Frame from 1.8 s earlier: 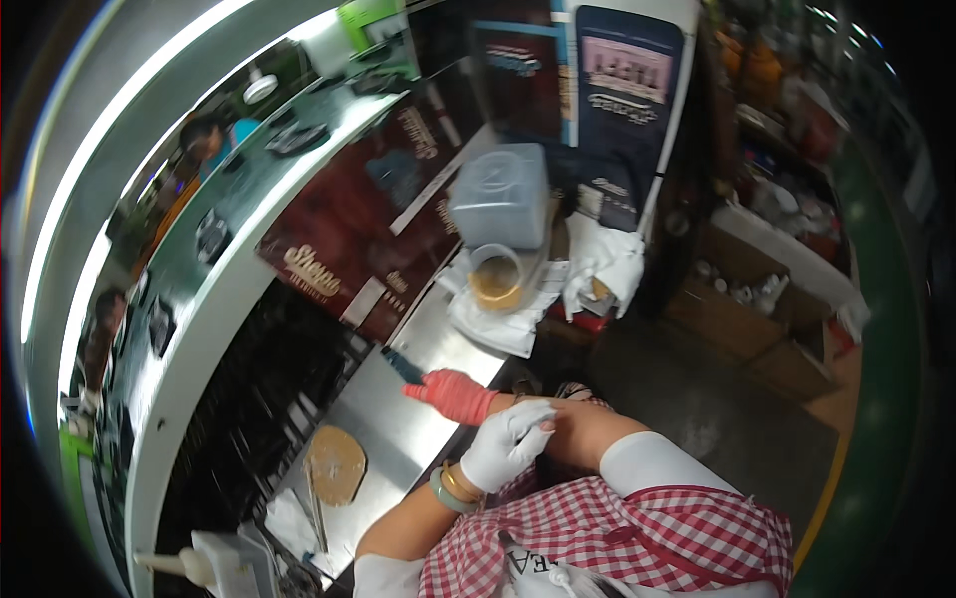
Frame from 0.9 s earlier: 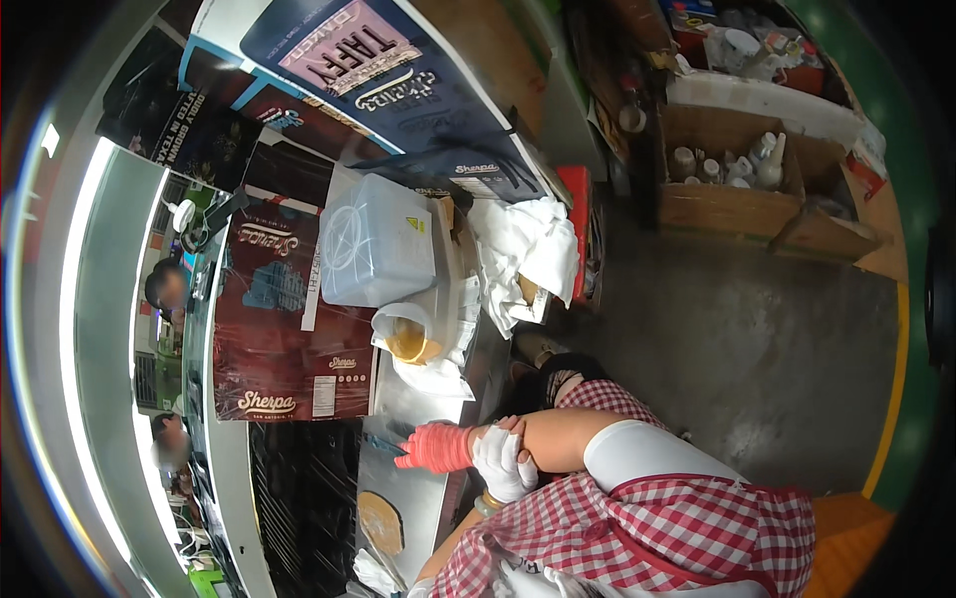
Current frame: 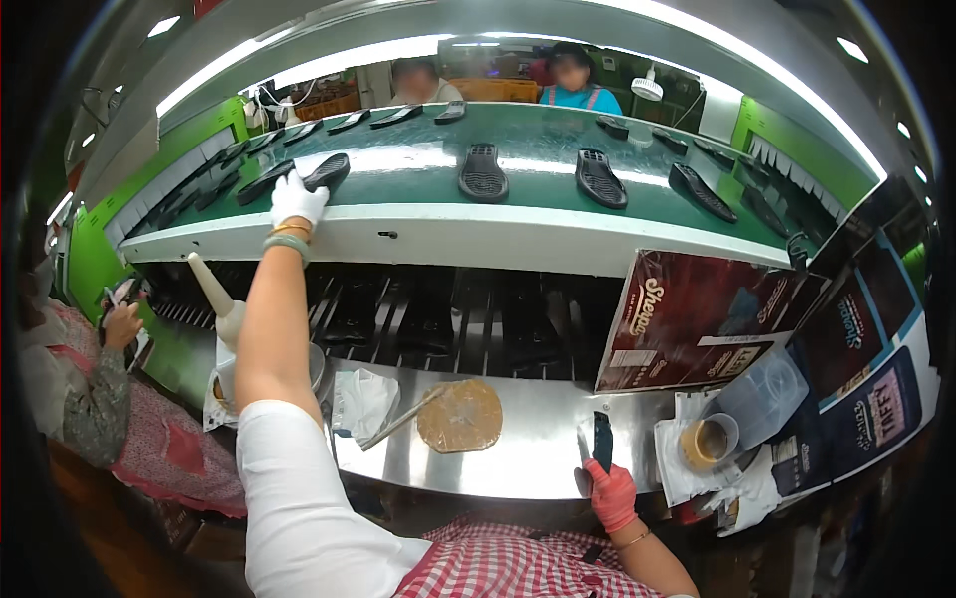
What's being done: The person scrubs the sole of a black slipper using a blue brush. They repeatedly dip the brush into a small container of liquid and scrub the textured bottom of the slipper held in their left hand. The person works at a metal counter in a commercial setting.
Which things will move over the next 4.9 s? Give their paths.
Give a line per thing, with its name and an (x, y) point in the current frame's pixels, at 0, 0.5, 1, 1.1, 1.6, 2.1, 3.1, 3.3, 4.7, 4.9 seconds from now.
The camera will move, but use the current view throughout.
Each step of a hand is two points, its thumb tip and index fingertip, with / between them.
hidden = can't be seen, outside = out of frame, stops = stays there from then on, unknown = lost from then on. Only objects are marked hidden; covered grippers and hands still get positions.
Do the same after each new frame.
blue brush: (602, 441) (600, 441) (733, 446) (740, 453) (724, 445) (721, 452) (628, 484) (622, 491) (589, 503) (600, 512)
black slipper sole: (324, 173) (347, 183) (608, 441) (625, 453) (629, 455) (633, 452) (620, 442) (620, 444) (584, 521) (581, 520)
left hand: (328, 190)/(296, 170) (311, 173)/(307, 162) (571, 487)/(582, 457) (597, 499)/(612, 467) (576, 464)/(591, 444) (567, 439)/(600, 438) (552, 433)/(597, 429) (554, 433)/(600, 430) (582, 452)/(596, 510) (580, 448)/(587, 512)
right hand: (593, 476)/(587, 464) (582, 476)/(584, 459) (749, 465)/(749, 450) (760, 453)/(756, 446) (744, 439)/(738, 434) (754, 447)/(744, 445) (660, 471)/(646, 470) (650, 481)/(638, 478) (607, 481)/(596, 491) (625, 495)/(614, 499)

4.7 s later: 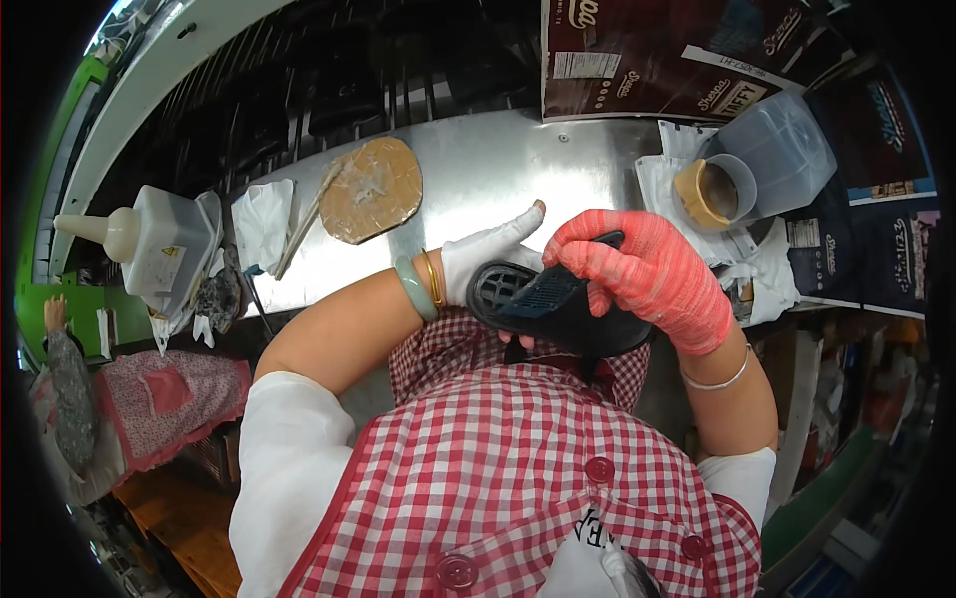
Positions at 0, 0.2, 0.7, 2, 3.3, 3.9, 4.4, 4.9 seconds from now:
blue brush: (550, 289) (572, 300) (758, 206) (641, 231) (644, 238) (590, 275) (518, 261) (489, 231)
black slipper sole: (556, 309) (552, 308) (502, 125) (592, 180) (594, 197) (571, 208) (501, 254) (473, 236)
left hand: (534, 202)/(573, 288) (530, 196)/(562, 292) (454, 156)/(490, 127) (529, 193)/(592, 197) (537, 216)/(589, 216) (501, 200)/(564, 211) (484, 204)/(528, 236) (475, 186)/(496, 240)
right hand: (572, 248)/(559, 265) (608, 270)/(592, 277) (801, 212)/(782, 206) (691, 226)/(664, 213) (689, 230)/(666, 224) (630, 259)/(611, 254) (549, 234)/(532, 239) (515, 205)/(503, 210)

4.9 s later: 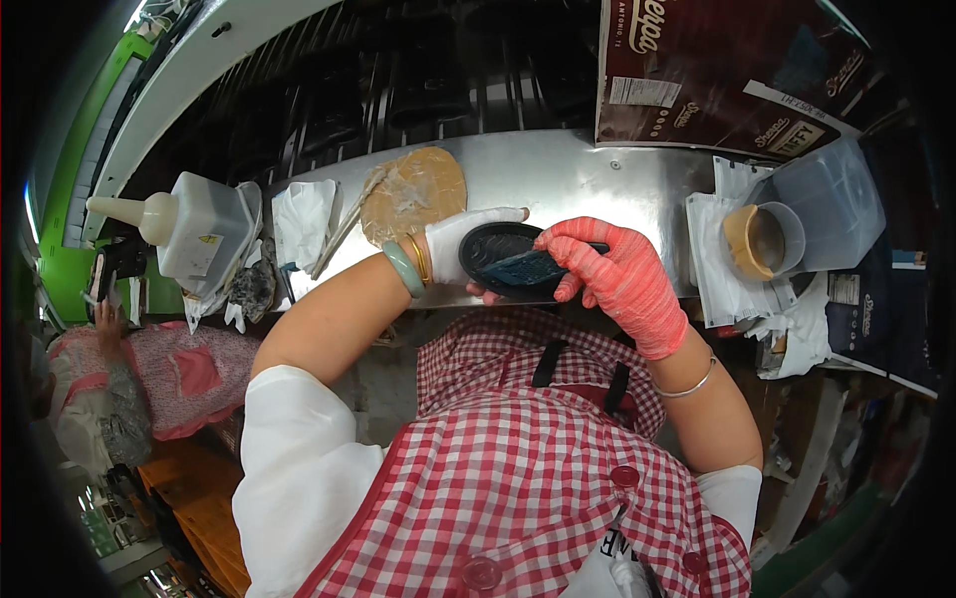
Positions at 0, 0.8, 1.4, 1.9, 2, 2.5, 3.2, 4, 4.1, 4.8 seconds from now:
blue brush: (529, 266) (597, 292) (575, 317) (742, 226) (731, 231) (682, 259) (620, 318) (722, 290) (722, 279) (698, 271)
black slipper sole: (514, 260) (535, 267) (530, 278) (433, 235) (451, 261) (456, 274) (472, 305) (407, 158) (355, 110) outside
black slipper sole: hidden hidden hidden hidden hidden hidden hidden (128, 32) (128, 32) (202, 11)
left hand: (520, 209)/(536, 266) (527, 207)/(522, 266) (526, 225)/(540, 276) (524, 251)/(449, 145) (493, 243)/(438, 151) (472, 240)/(443, 242) (479, 330)/(458, 272) (464, 275)/(406, 157) (347, 252)/(336, 90) (204, 25)/(171, 28)
right hand: (557, 244)/(545, 245) (635, 280)/(620, 279) (607, 376)/(603, 341) (792, 273)/(780, 242) (784, 270)/(773, 245) (744, 267)/(724, 248) (665, 309)/(641, 292) (779, 329)/(769, 294) (781, 325)/(771, 288) (739, 308)/(734, 279)

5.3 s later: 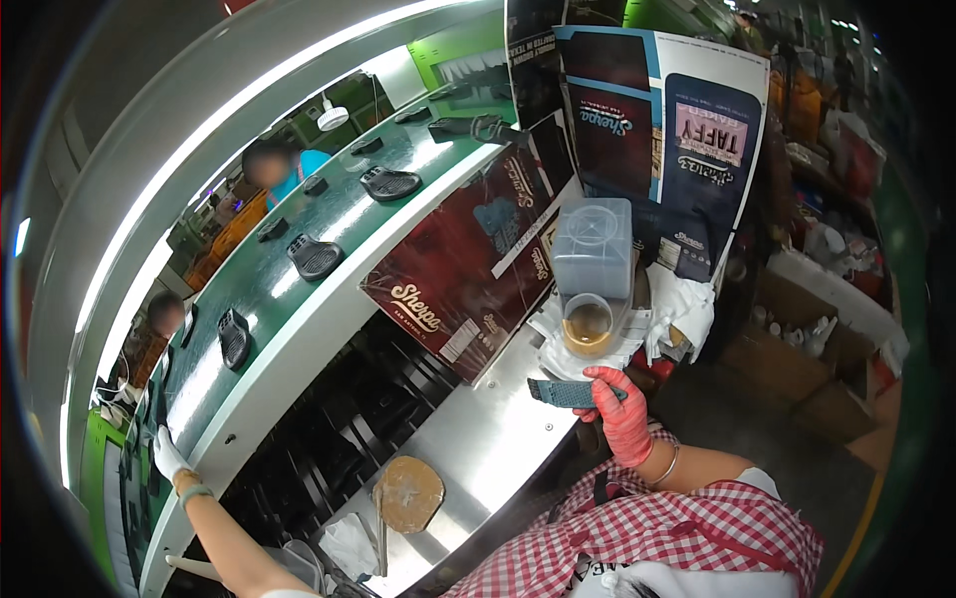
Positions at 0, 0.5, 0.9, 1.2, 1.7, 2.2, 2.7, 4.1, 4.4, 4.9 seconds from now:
blue brush: (566, 393) (611, 314) (604, 319) (607, 321) (546, 403) (546, 428) (547, 456) (545, 466) (565, 462) (564, 371)
black slipper sole: (158, 444) (505, 440) (511, 441) (520, 440) (516, 428) (514, 423) (513, 422) (550, 478) (545, 479) (504, 462)
left hand: (172, 420)/(169, 420) (516, 484)/(483, 464) (493, 462)/(514, 451) (489, 454)/(519, 439) (463, 457)/(513, 426) (462, 452)/(511, 420) (470, 448)/(512, 411) (492, 436)/(562, 463) (493, 439)/(558, 467) (460, 478)/(498, 457)
right hand: (605, 380)/(594, 372) (624, 300)/(620, 298) (614, 299)/(611, 299) (618, 297)/(615, 301) (568, 370)/(557, 376) (559, 403)/(552, 409) (558, 437)/(551, 434) (545, 437)/(547, 446) (571, 432)/(570, 440) (598, 331)/(582, 340)

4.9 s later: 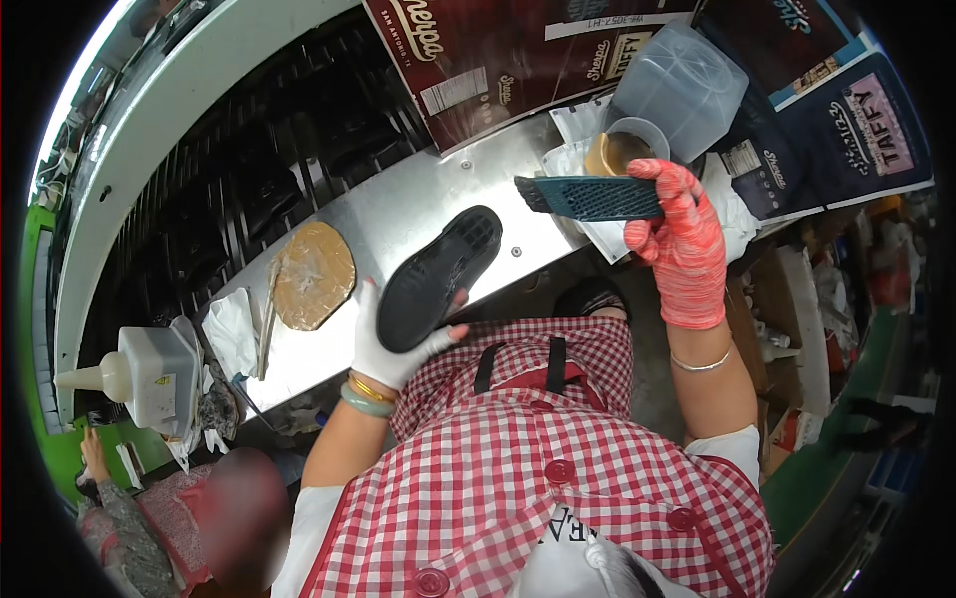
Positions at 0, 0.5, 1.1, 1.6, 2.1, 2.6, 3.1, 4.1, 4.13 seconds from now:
blue brush: (592, 197) (672, 173) (658, 177) (531, 256) (534, 244) (554, 203) (545, 239) (486, 305) (482, 306)
black slipper sole: (438, 278) (470, 249) (493, 215) (475, 208) (475, 211) (490, 217) (488, 221) (473, 245) (471, 250)
left hand: (374, 280)/(432, 266) (416, 268)/(465, 261) (447, 236)/(495, 225) (430, 257)/(485, 222) (438, 280)/(486, 232) (460, 302)/(510, 234) (450, 281)/(500, 241) (414, 266)/(467, 249) (417, 270)/(464, 251)
right hand: (673, 176)/(635, 172) (709, 169)/(696, 163) (693, 162)/(680, 163) (590, 231)/(557, 226) (589, 230)/(563, 219) (613, 190)/(584, 184) (598, 216)/(570, 215) (518, 277)/(503, 273) (511, 280)/(496, 273)

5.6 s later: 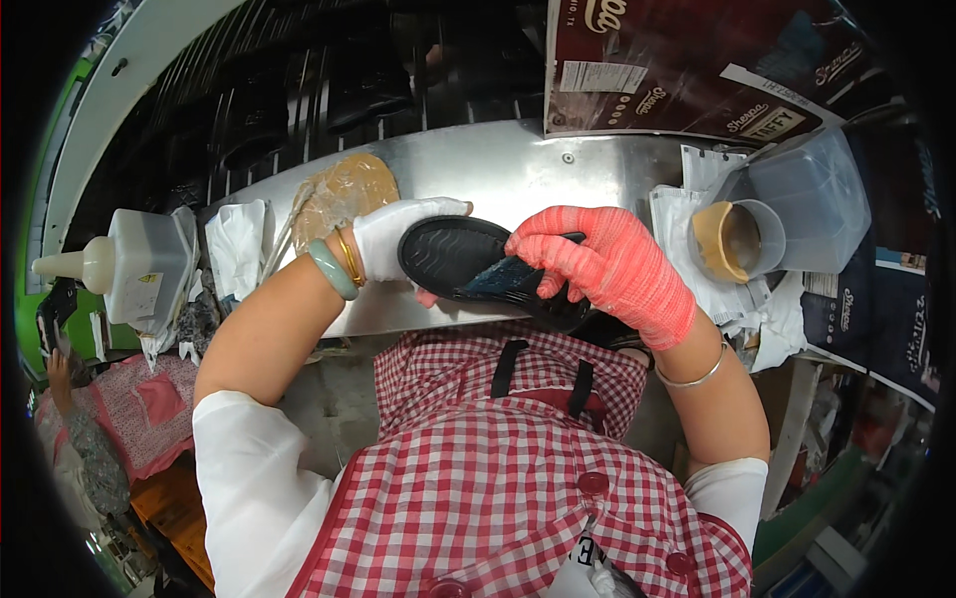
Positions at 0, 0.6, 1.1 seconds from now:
blue brush: (503, 275) (561, 295) (508, 305)
black slipper sole: (481, 266) (490, 268) (494, 299)
left hand: (448, 269)/(467, 229) (446, 277)/(472, 222) (474, 248)/(493, 251)
right hand: (531, 244)/(519, 250) (598, 274)/(584, 277) (568, 365)/(561, 327)

